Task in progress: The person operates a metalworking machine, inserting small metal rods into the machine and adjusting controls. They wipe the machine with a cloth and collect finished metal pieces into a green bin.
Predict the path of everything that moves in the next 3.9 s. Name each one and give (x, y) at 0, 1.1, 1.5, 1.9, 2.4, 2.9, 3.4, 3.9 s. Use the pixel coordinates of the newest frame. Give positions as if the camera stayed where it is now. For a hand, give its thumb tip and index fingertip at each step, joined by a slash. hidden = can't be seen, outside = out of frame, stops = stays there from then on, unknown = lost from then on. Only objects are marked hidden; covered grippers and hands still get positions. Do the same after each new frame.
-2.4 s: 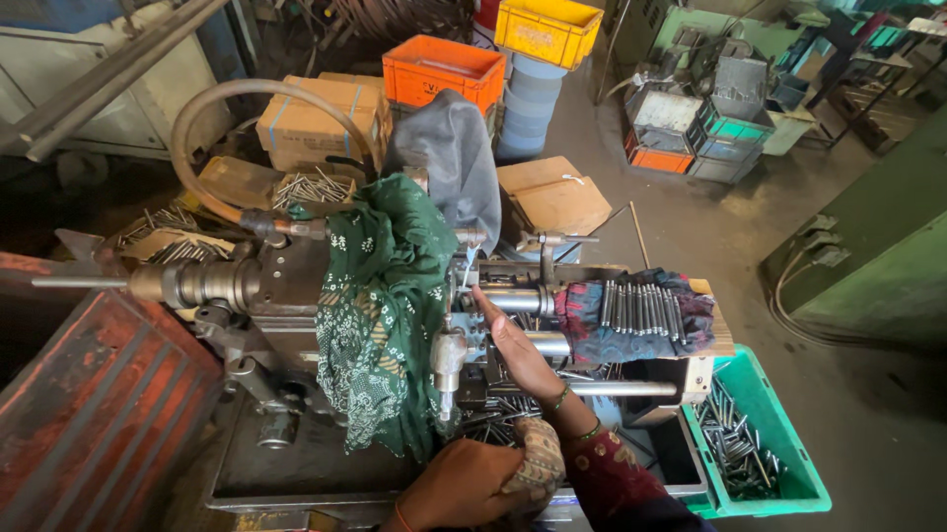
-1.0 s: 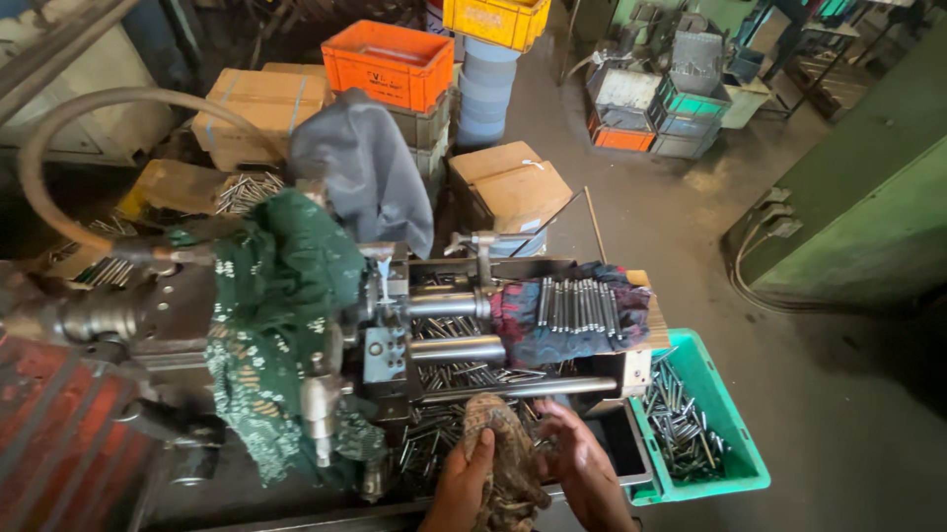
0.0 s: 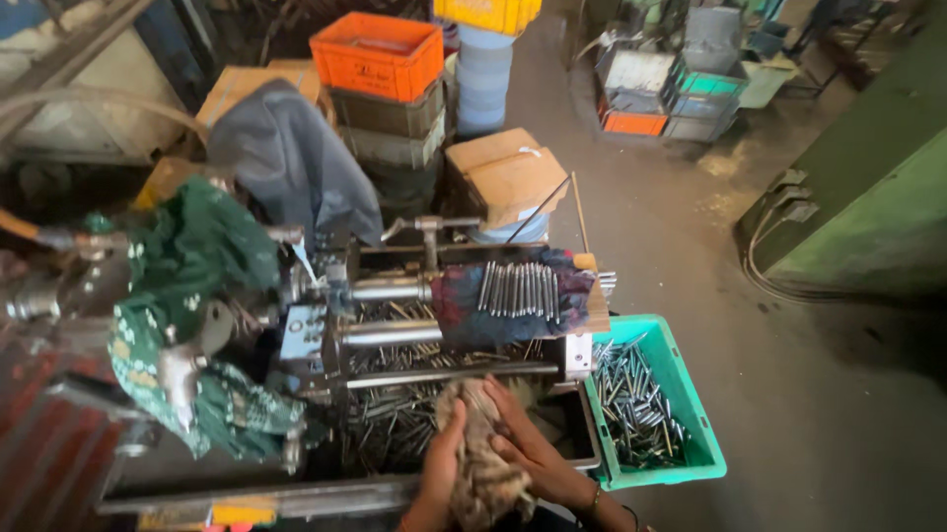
patterned beige rag: (479, 455) (558, 484) (569, 510) (575, 525) (583, 530) (569, 524) outside (535, 484)
small bunch of steel rods: hidden (565, 498) (590, 504) hidden hidden hidden hidden hidden
left hand: (456, 407)/(487, 406) (514, 466)/(563, 462) (528, 480)/(579, 477) (529, 497)/(577, 496) (527, 492)/(567, 499) (528, 521)/(535, 509) (508, 502)/(517, 492) (521, 481)/(522, 475)
right hand: (496, 448)/(488, 396) (577, 509)/(579, 478) (594, 508)/(579, 468) (588, 524)/(581, 496) outside/(614, 520) (621, 518)/(623, 510) (586, 513)/(577, 490) (561, 474)/(560, 449)

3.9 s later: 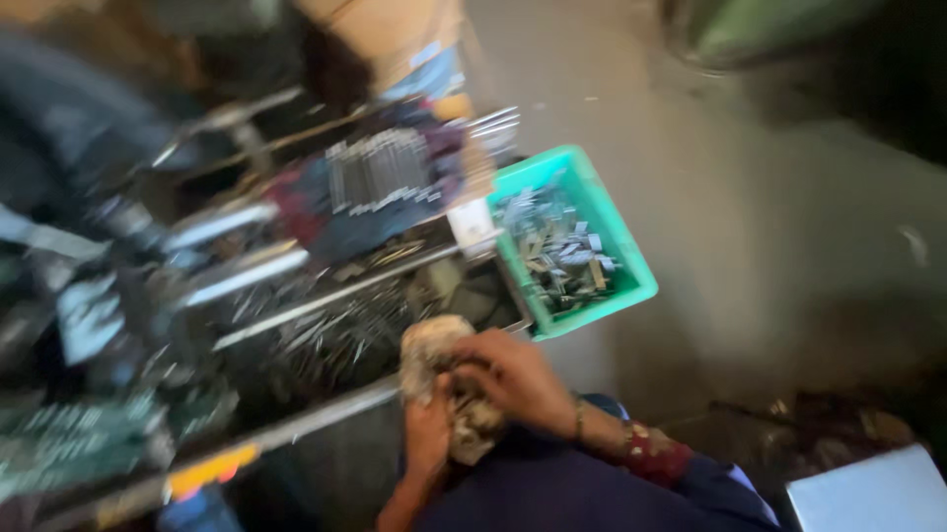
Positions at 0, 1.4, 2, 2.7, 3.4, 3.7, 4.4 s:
patterned beige rag: (451, 381) (409, 377) (372, 377) (345, 378) (292, 414) (282, 446) (252, 422)
left hand: (446, 375)/(450, 365) (399, 364)/(424, 358) (316, 367)/(346, 345) (304, 361)/(338, 341) (300, 419)/(297, 392) (303, 439)/(282, 418) (272, 424)/(259, 414)
right hand: (462, 375)/(457, 351) (411, 376)/(404, 363) (313, 195)/(303, 198) (334, 366)/(327, 352) (314, 387)/(281, 368) (294, 438)/(246, 434) (309, 414)/(297, 415)

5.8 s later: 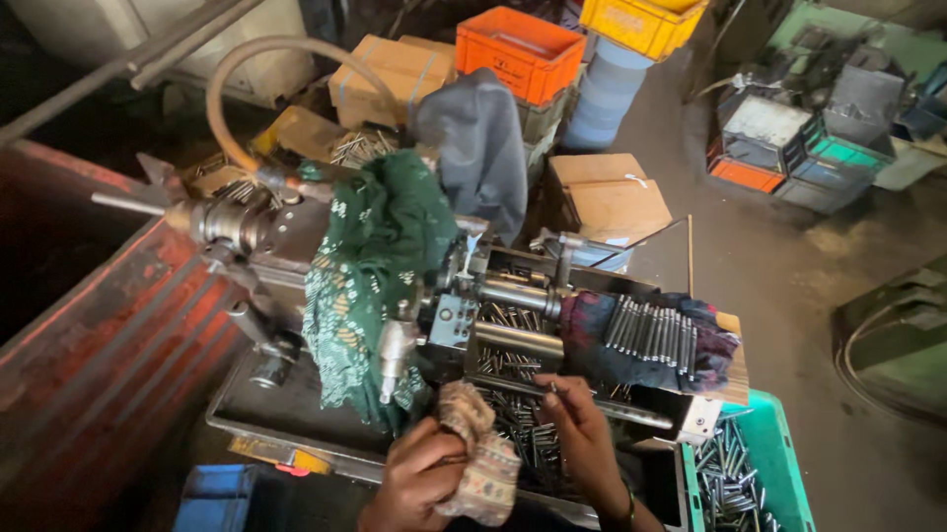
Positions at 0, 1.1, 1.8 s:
patterned beige rag: (478, 455) (508, 446) (507, 456)
small steel rod: (533, 378) (471, 283) (489, 280)
left hand: (470, 487)/(465, 468) (491, 460)/(494, 458) (476, 477)/(488, 473)
right hand: (546, 399)/(537, 384) (477, 282)/(482, 290) (518, 284)/(510, 276)

